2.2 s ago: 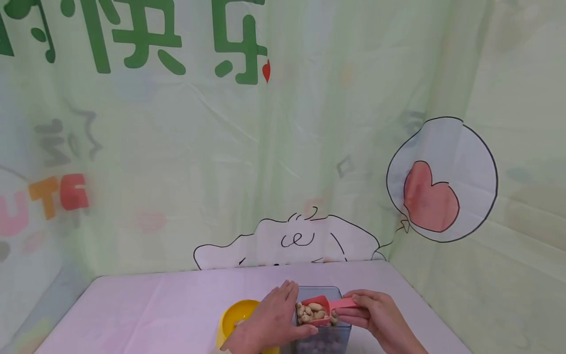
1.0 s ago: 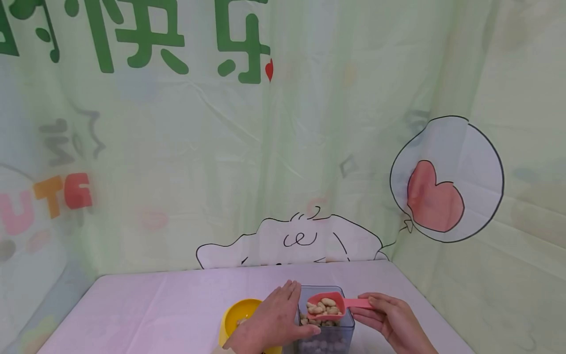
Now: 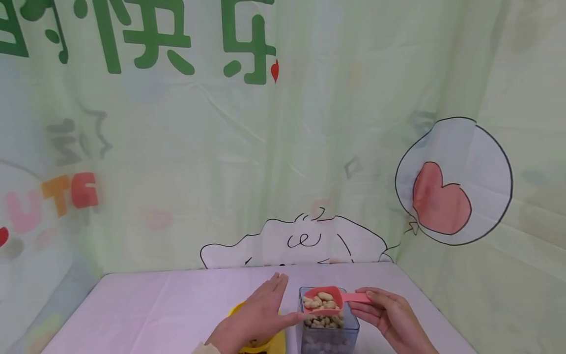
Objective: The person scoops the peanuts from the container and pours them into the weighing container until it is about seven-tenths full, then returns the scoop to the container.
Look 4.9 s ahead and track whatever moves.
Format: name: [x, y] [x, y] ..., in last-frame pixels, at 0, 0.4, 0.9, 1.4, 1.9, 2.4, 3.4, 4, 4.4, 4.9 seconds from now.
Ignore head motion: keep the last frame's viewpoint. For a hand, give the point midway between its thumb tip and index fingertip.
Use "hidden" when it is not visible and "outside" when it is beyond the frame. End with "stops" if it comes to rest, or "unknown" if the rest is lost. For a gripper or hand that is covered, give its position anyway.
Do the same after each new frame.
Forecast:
pink plastic scoop: [333, 300] [322, 295] [307, 293] [294, 294] [287, 298] [284, 299] [292, 297] [307, 287] [322, 284] [332, 291]
left hand: [308, 294] [292, 292] [268, 292] [261, 304] [261, 318] [262, 321] [262, 316] [273, 302] [284, 296] [300, 292]
right hand: [373, 288] [364, 283] [348, 281] [336, 281] [328, 283] [320, 286] [330, 283] [349, 275] [364, 273] [374, 280]

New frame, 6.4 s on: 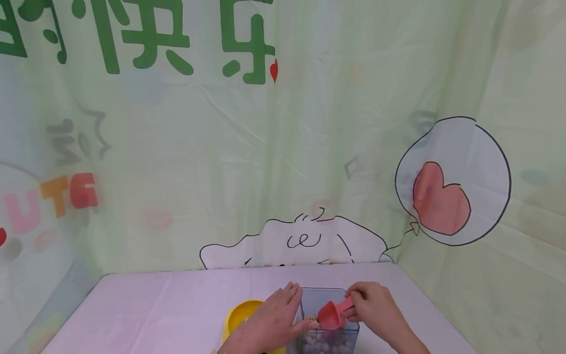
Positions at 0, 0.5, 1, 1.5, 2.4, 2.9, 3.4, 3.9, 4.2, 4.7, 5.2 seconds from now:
pink plastic scoop: [334, 314] [330, 317] [326, 316] [328, 316] [327, 314] [328, 309] [331, 306] [336, 304] [337, 301] stops
right hand: [360, 295] [356, 301] [352, 303] [356, 302] [361, 299] [366, 296] [373, 298] [376, 298] [379, 297] [382, 293] [380, 291]

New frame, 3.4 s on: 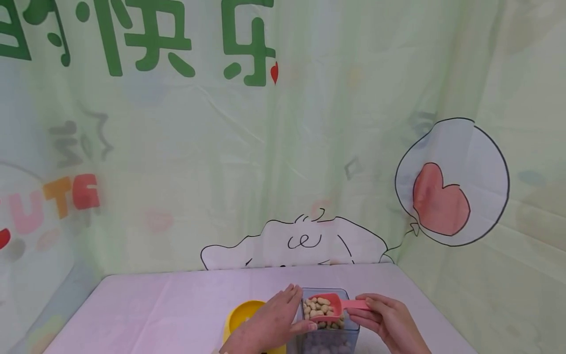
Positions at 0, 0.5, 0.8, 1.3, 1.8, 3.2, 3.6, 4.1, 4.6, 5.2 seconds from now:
pink plastic scoop: [332, 306] [336, 304] [338, 302] [340, 299] [339, 298] [336, 293] [324, 291] [300, 292] [287, 297] [282, 300]
left hand: [322, 307] [322, 308] [322, 307] [322, 308] [321, 306] [285, 294] [270, 297] [264, 310] [261, 319] unknown
right hand: [373, 298] [376, 298] [379, 297] [382, 293] [380, 292] [380, 286] [367, 282] [341, 280] [327, 284] [319, 288]

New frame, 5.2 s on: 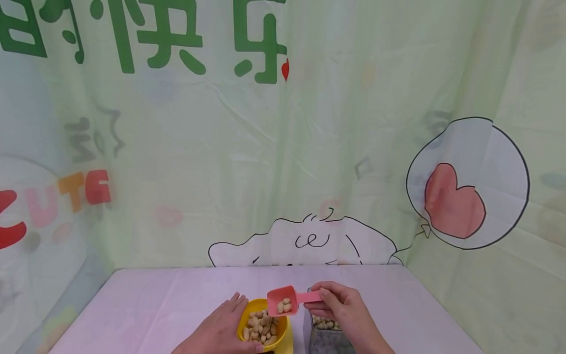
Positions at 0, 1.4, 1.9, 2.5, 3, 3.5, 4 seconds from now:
pink plastic scoop: [290, 300] [297, 294] [307, 288] [335, 286] [346, 302] [347, 313] [349, 317]
right hand: [327, 288] [335, 286] [348, 280] [379, 279] [388, 295] [386, 300] [382, 301]

